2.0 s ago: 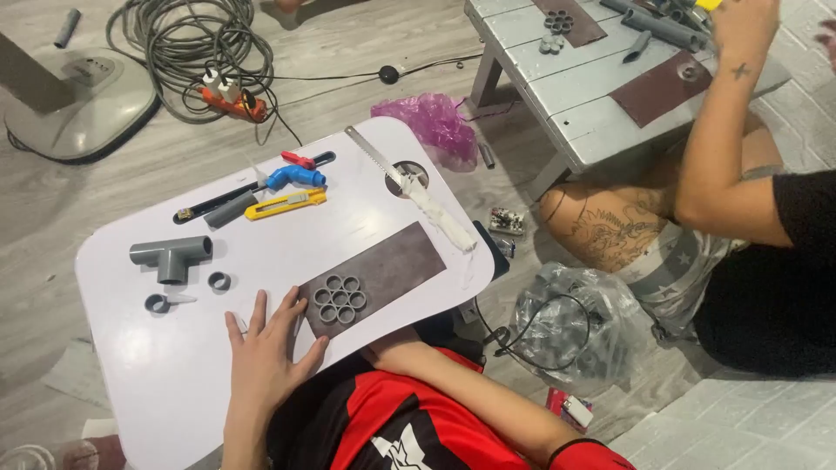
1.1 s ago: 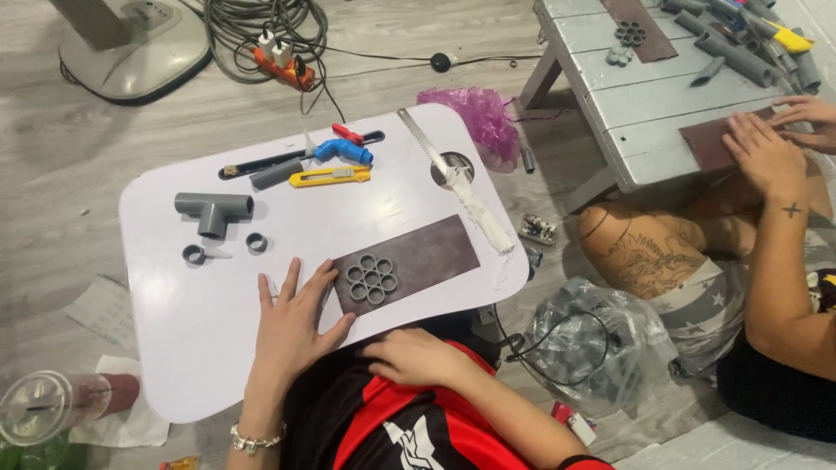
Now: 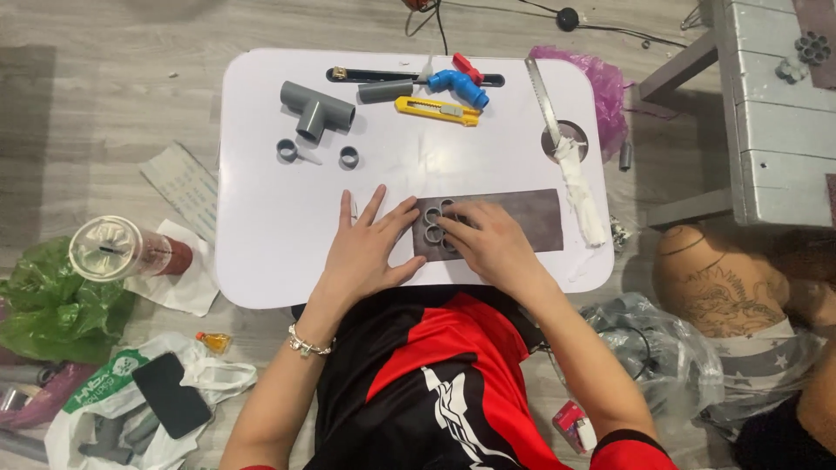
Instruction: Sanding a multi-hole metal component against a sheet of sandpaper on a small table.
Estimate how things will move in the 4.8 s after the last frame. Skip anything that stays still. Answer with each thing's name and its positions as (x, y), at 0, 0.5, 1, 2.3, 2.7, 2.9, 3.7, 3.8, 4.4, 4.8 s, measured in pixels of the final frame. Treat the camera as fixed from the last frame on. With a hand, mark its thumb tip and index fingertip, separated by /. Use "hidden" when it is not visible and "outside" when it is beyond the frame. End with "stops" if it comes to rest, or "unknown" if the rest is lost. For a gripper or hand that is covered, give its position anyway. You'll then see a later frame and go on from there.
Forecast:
gray flower-shaped multi-hole ring component: (447, 226) (452, 230) (442, 233) (442, 228) (441, 235) (448, 236) (442, 234) (450, 244) (444, 243) (454, 240)
right hand: (448, 235)/(439, 218) (449, 259)/(438, 229) (448, 253)/(427, 233) (449, 253)/(426, 232) (449, 257)/(425, 237) (453, 257)/(429, 238) (452, 258)/(430, 238) (458, 264)/(436, 245) (451, 264)/(430, 245) (460, 259)/(438, 239)

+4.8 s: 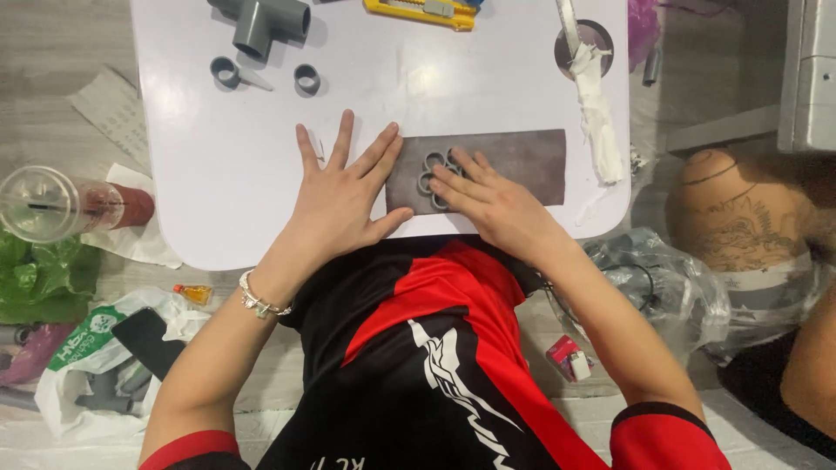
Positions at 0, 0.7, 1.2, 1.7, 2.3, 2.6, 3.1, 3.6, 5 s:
gray flower-shaped multi-hole ring component: (444, 180) (437, 157) (432, 186) (453, 172) (440, 191) (435, 185) (453, 168) (441, 183) (434, 185)

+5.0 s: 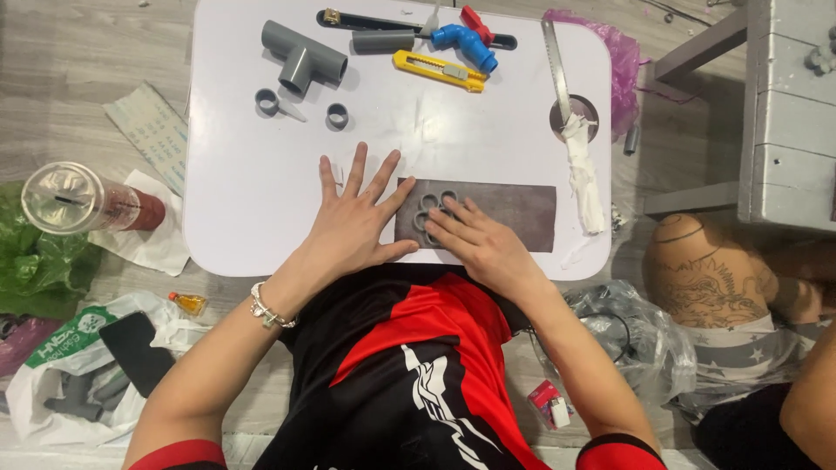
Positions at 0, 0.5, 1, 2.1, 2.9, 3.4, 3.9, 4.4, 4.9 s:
gray flower-shaped multi-hole ring component: (439, 218) (461, 213) (433, 218) (439, 212) (429, 211) (431, 206) (430, 200) (434, 202) (416, 195)
left hand: (421, 248)/(410, 183) (419, 248)/(411, 183) (419, 250)/(411, 182) (412, 241)/(402, 178) (453, 260)/(450, 209) (462, 253)/(449, 204) (463, 251)/(454, 201) (464, 254)/(455, 202) (456, 250)/(440, 196)
right hand: (450, 240)/(427, 224) (463, 232)/(440, 215) (449, 239)/(421, 223) (445, 237)/(433, 214) (508, 242)/(508, 214) (501, 244)/(503, 217) stops

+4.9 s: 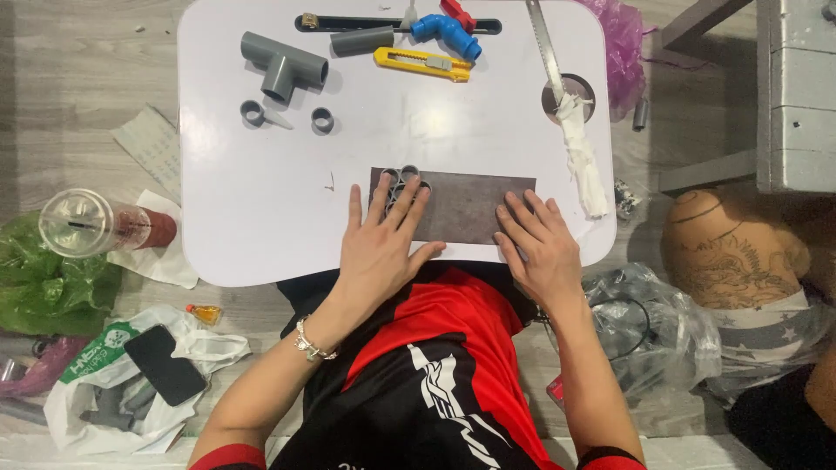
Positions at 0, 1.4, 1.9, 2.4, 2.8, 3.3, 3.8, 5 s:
gray flower-shaped multi-hole ring component: (404, 193) (405, 197) (415, 201) (421, 202) (419, 203) (396, 198) (398, 203) (412, 204)
left hand: (448, 246)/(429, 192) (466, 255)/(434, 195) (460, 267)/(434, 197) (462, 278)/(440, 201) (447, 274)/(436, 204) (414, 255)/(413, 200) (404, 241)/(416, 203) (408, 235)/(426, 213)

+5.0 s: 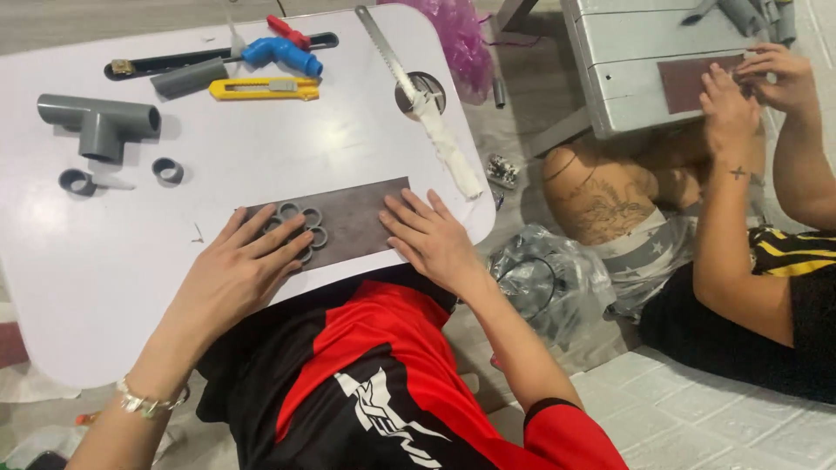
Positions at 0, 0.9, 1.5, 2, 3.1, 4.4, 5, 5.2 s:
gray flower-shaped multi-hole ring component: (295, 231) (286, 240) (295, 235) (292, 235) (285, 242) (380, 193) (597, 73) (630, 85)
left hand: (301, 263)/(313, 235) (278, 270)/(299, 240) (283, 269)/(306, 239) (284, 267)/(307, 237) (289, 270)/(308, 242) (373, 217)/(385, 171) (341, 287)/(345, 244) (329, 292)/(329, 261)
right hand: (389, 241)/(376, 215) (392, 234)/(381, 206) (392, 235)/(382, 207) (394, 234)/(383, 205) (394, 233)/(381, 209) (411, 190)/(407, 183) (606, 93)/(596, 99) (630, 107)/(621, 114)

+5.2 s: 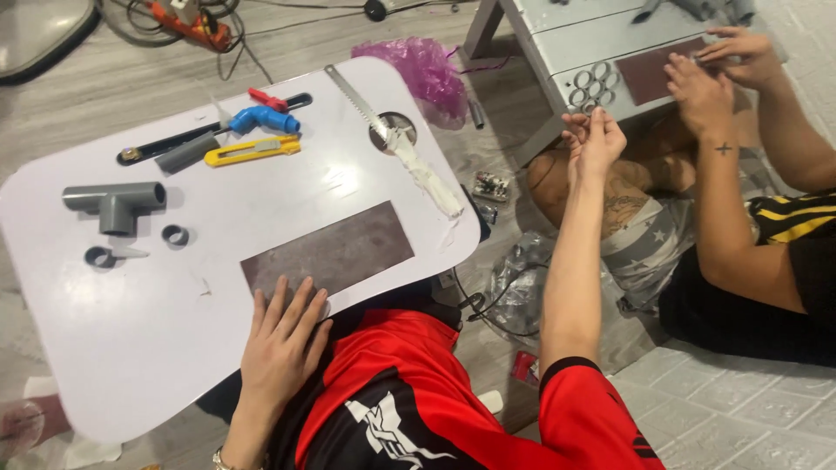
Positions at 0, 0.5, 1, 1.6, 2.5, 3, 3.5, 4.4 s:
gray flower-shaped multi-hole ring component: (593, 87) (617, 82) (612, 82) (613, 79) (609, 81) (612, 88) (390, 227) (313, 268)
left hand: (330, 322)/(325, 292) (329, 311)/(328, 291) (329, 310)/(328, 290) (326, 307)/(325, 289) (331, 309)/(326, 282) (331, 309)/(325, 285) (324, 284)/(321, 252) (290, 284)/(296, 280)
right hand: (598, 108)/(591, 116) (611, 102)/(605, 107) (610, 99)/(603, 104) (611, 100)/(603, 105) (608, 100)/(601, 105) (584, 104)/(579, 101) (402, 246)/(386, 251) (352, 282)/(331, 270)

